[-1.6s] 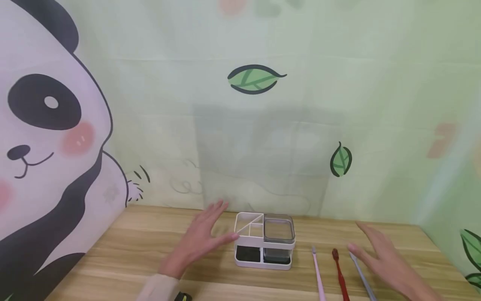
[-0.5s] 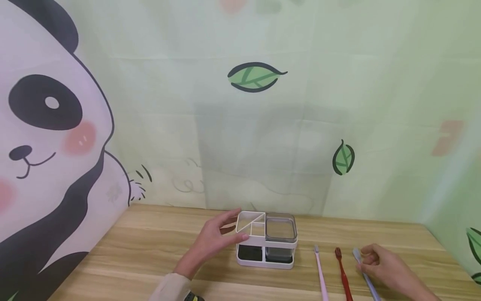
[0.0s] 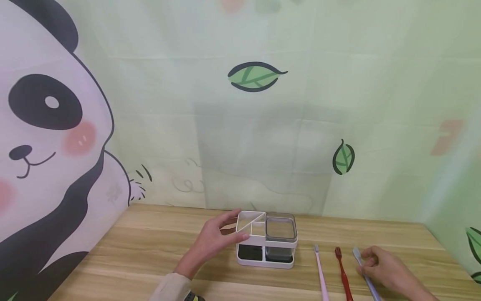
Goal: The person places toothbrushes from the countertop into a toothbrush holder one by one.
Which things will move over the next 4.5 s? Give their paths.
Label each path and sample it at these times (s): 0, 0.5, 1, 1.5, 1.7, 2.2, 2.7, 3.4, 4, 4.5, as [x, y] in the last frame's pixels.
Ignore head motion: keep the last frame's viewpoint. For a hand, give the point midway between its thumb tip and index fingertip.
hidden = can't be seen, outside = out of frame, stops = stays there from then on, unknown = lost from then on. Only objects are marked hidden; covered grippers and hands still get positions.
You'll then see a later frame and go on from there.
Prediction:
light blue toothbrush: [367, 278] [368, 277] [355, 275] [353, 275] [357, 275] [357, 276] [363, 272] [350, 241] [321, 213] [295, 199]
right hand: [347, 252] [348, 254] [348, 250] [339, 257] [341, 259] [342, 260] [342, 252] [332, 215] [313, 194] [291, 183]

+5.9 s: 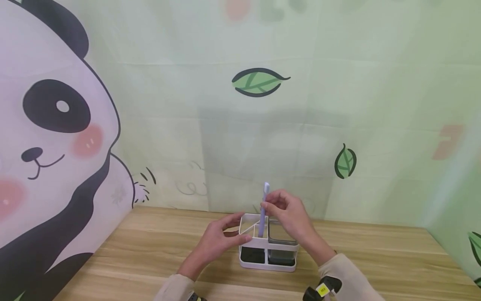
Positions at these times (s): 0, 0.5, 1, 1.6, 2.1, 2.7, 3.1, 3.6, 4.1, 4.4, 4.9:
light blue toothbrush: [263, 215] [260, 224] [259, 228] [258, 227] [265, 228] stops
right hand: [259, 199] [256, 207] [254, 212] [255, 210] [271, 209] [291, 210] [302, 215] [313, 222] [321, 229] [325, 233] [330, 242]

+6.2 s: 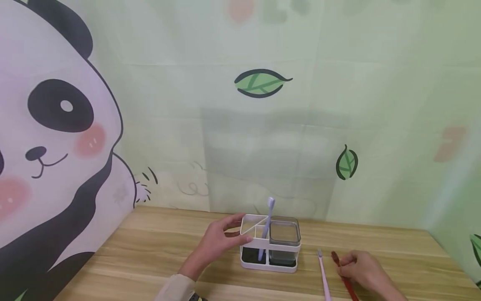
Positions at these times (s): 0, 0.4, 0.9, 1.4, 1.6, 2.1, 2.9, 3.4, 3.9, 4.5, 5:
red toothbrush: [346, 280] [347, 277] [344, 265] [330, 247] [322, 238] [302, 217] [275, 206] [270, 214] [268, 225] [266, 230] [266, 230]
right hand: [329, 259] [329, 255] [326, 239] [319, 217] [314, 210] [299, 194] [276, 187] [269, 195] [266, 204] [263, 211] [262, 213]

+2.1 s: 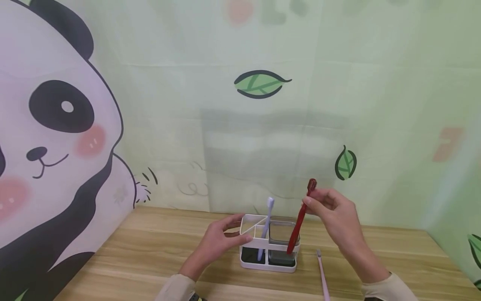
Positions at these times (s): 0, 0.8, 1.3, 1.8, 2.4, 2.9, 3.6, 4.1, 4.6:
red toothbrush: [301, 217] [274, 206] [270, 214] [267, 225] [266, 230] stops
right hand: [298, 194] [275, 187] [268, 195] [265, 204] [262, 211] [262, 212] [262, 213] [273, 213] [301, 216]

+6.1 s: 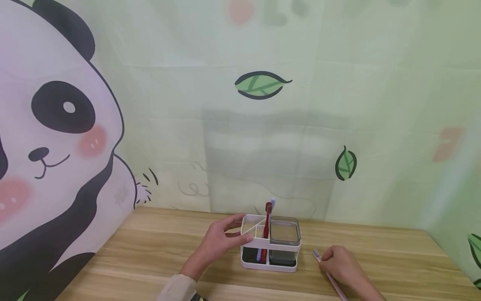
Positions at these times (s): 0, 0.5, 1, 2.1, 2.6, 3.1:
pink toothbrush: [331, 278] [332, 270] [322, 245] [273, 214] [268, 229] [267, 235]
right hand: [313, 256] [312, 244] [311, 211] [274, 195] [267, 208] [265, 216]

